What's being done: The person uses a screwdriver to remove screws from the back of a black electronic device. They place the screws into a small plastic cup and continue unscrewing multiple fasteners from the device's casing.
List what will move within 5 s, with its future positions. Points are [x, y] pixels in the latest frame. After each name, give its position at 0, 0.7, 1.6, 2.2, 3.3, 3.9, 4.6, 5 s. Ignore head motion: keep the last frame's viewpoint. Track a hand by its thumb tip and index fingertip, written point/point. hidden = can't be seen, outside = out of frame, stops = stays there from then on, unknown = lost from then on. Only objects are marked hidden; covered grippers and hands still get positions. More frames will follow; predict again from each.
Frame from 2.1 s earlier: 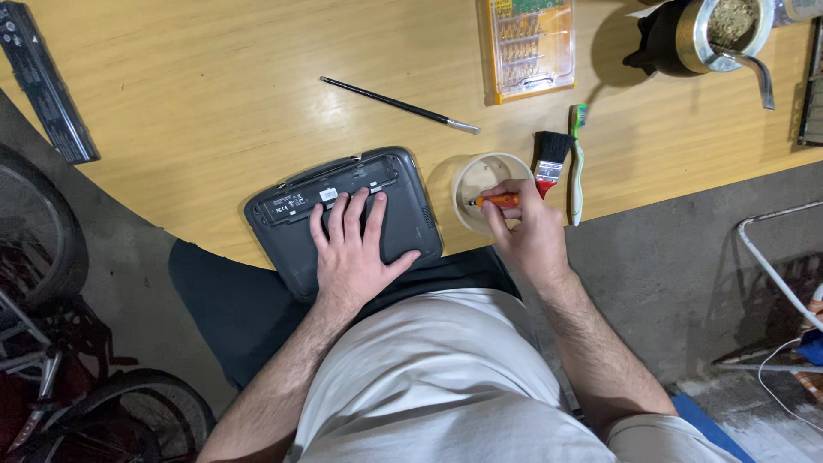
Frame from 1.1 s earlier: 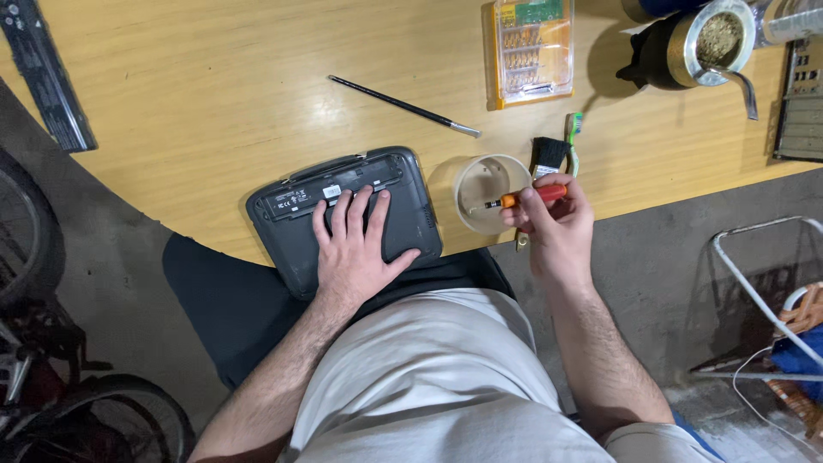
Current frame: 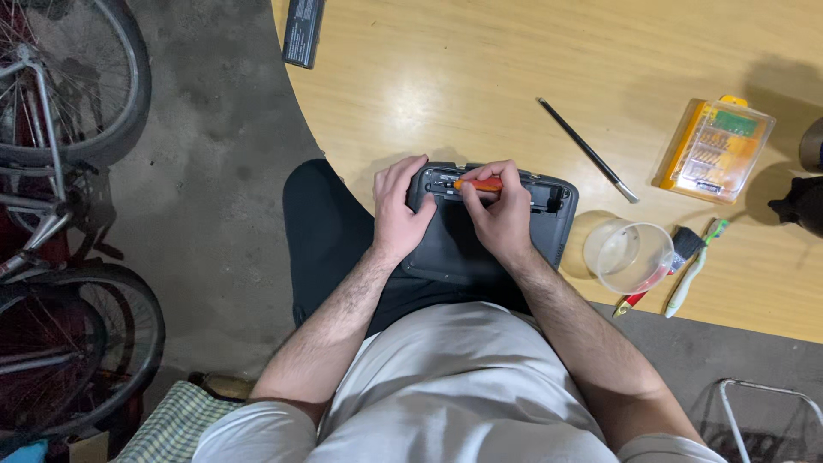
orange-handled screwdriver: [472, 185] [472, 182] [480, 181] [476, 180] [465, 184] [456, 182] [444, 180] [446, 181]
left hand: [430, 198]/[426, 156] [432, 203]/[432, 191] [435, 191]/[436, 184] [431, 202]/[424, 185] [449, 219]/[436, 185] stops
right hand: [464, 183]/[480, 177] [465, 181]/[481, 175] [476, 178]/[491, 171] [471, 178]/[486, 171] [458, 187]/[463, 183] [462, 184]/[454, 176] [454, 181]/[460, 162] [444, 179]/[458, 176]

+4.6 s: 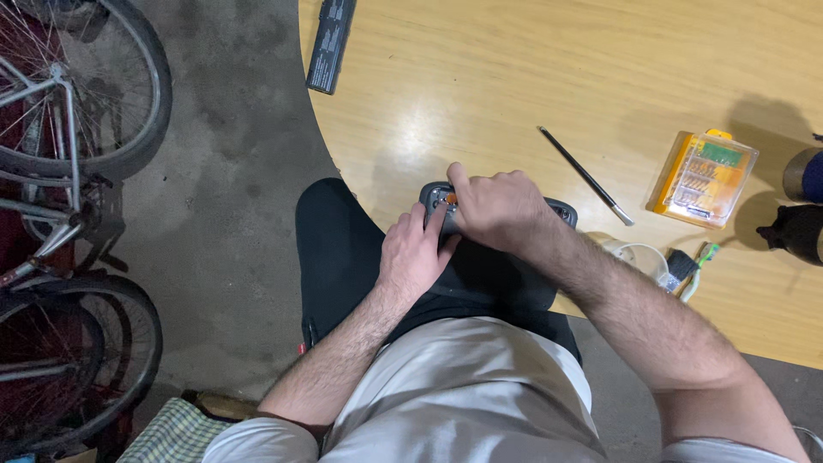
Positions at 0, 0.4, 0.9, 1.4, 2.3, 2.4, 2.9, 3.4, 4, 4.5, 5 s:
orange-handled screwdriver: [451, 199] [453, 201] [450, 199] [453, 203] [449, 201] [448, 201] [449, 203] [449, 204] [489, 259] [524, 305] [632, 336]
left hand: [457, 240]/[442, 209] [457, 239]/[442, 210] [458, 238]/[442, 214] [456, 240]/[443, 209] [458, 241]/[441, 213] [458, 240]/[443, 209] [457, 240]/[444, 209] [455, 243]/[444, 213] [447, 240]/[439, 214] [453, 239]/[442, 204] [519, 307]/[537, 236]
right hand: [461, 200]/[466, 183] [451, 198]/[464, 196] [458, 208]/[470, 206] [458, 202]/[472, 201] [446, 194]/[465, 186] [452, 206]/[467, 194] [452, 196]/[470, 193] [456, 212]/[463, 198] [448, 211]/[459, 197] [514, 308]/[519, 297] [633, 332]/[627, 328]

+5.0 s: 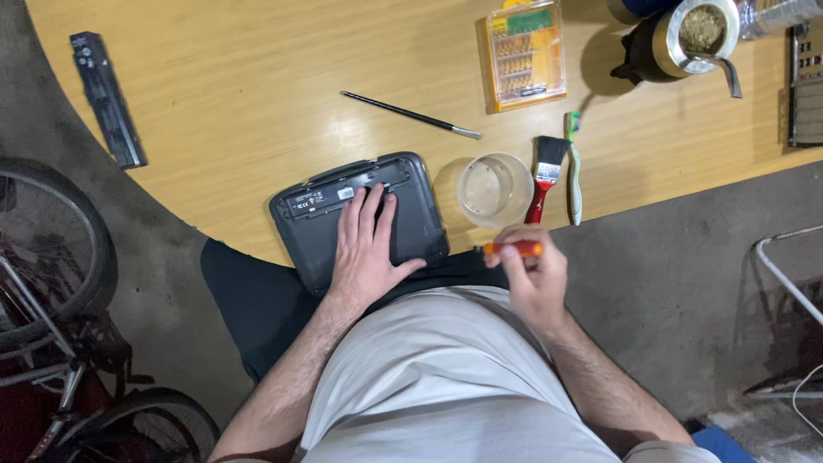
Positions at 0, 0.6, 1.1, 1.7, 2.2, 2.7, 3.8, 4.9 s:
orange-handled screwdriver: [509, 248] [498, 201] [497, 205] [430, 204] [430, 208] [432, 191] stops
black mini laptop: [359, 223] [358, 223] [353, 228] [345, 231] stops
left hand: [421, 266]/[393, 196] [419, 276]/[396, 197] [410, 282]/[393, 201] [391, 232]/[376, 197] [391, 227]/[389, 211] [390, 217]/[379, 191] [394, 204]/[389, 202] [392, 202]/[387, 200]
right hand: [507, 245]/[503, 243] [488, 201]/[492, 196] [493, 201]/[497, 193] [426, 202]/[438, 194] [427, 205]/[438, 196] [426, 188]/[439, 178] [426, 193]/[442, 184] [425, 193]/[439, 186]

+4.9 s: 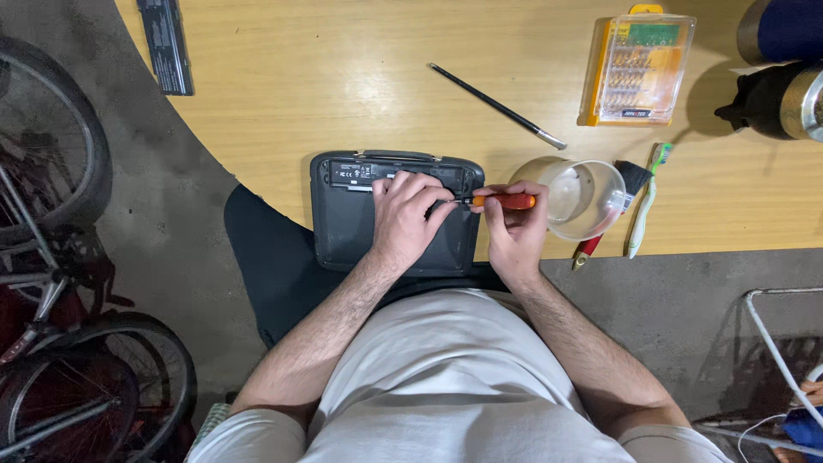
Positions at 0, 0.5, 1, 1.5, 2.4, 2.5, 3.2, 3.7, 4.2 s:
orange-handled screwdriver: [498, 201] [502, 198] [486, 200] [486, 200] [481, 198] [479, 197] [464, 188] stops
right hand: [492, 196]/[509, 192] [496, 192]/[514, 187] [472, 194]/[486, 192] [475, 197]/[488, 193] [472, 194]/[478, 191] [471, 194]/[477, 194] [465, 193]/[478, 191] [481, 190]/[492, 190] [481, 181]/[496, 190]

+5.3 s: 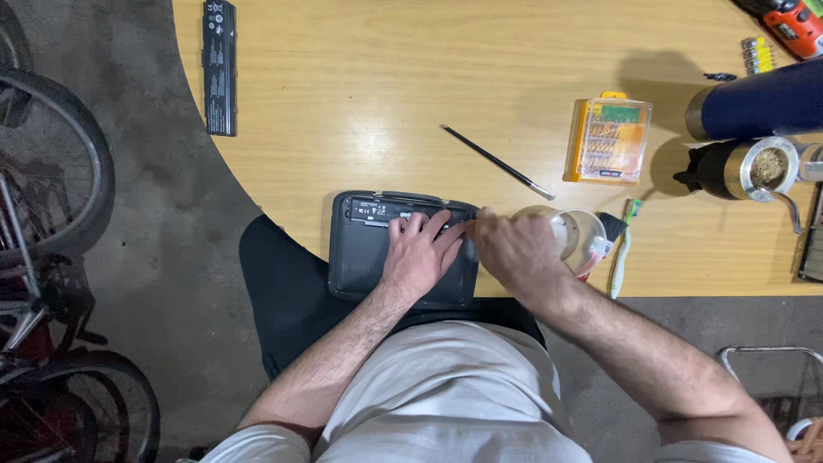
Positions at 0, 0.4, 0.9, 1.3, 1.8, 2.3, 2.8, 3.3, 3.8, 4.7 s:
orange-handled screwdriver: [471, 226] [474, 225] [476, 224] [473, 226] [478, 223] [472, 228] [472, 290] [519, 309] [599, 244] [601, 249]
black mini laptop: [404, 250] [404, 251] [405, 249] [407, 249] [407, 249] [405, 249] [410, 249] [422, 247] [431, 243] [431, 244]
left hand: [460, 239]/[459, 230] [460, 240]/[458, 229] [459, 239]/[459, 229] [460, 241]/[459, 230] [459, 238]/[459, 228] [458, 238]/[459, 230] [459, 239]/[464, 223] [468, 247]/[470, 224] [476, 243]/[473, 228] [441, 230]/[435, 213]
right hand: [480, 226]/[497, 235] [472, 224]/[490, 229] [471, 216]/[494, 229] [466, 232]/[485, 220] [477, 215]/[496, 231] [479, 225]/[485, 225] [460, 286]/[462, 280] [501, 308]/[504, 304] [594, 243]/[601, 238] [623, 250]/[613, 247]

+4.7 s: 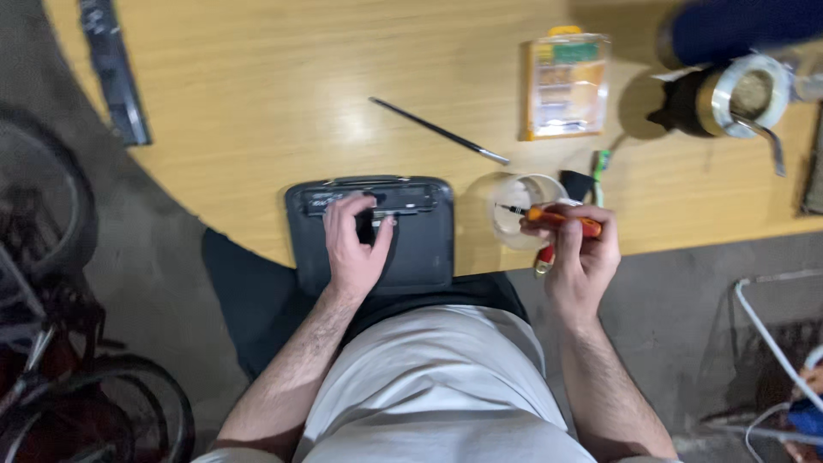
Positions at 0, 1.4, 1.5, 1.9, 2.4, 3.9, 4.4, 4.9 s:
orange-handled screwdriver: [553, 219] [407, 198] [408, 197] [448, 189] [433, 198] stops
left hand: [386, 216]/[373, 200] [366, 212]/[356, 203] [366, 212]/[358, 205] [314, 218]/[292, 211] [389, 229]/[379, 216] [405, 233]/[391, 203] stops
right hand: [575, 219]/[567, 214] [405, 199]/[409, 197] [408, 197]/[409, 197] [457, 182]/[461, 179] [433, 193]/[440, 191] [432, 194]/[437, 191] [433, 193]/[438, 190] [427, 199]/[434, 191]

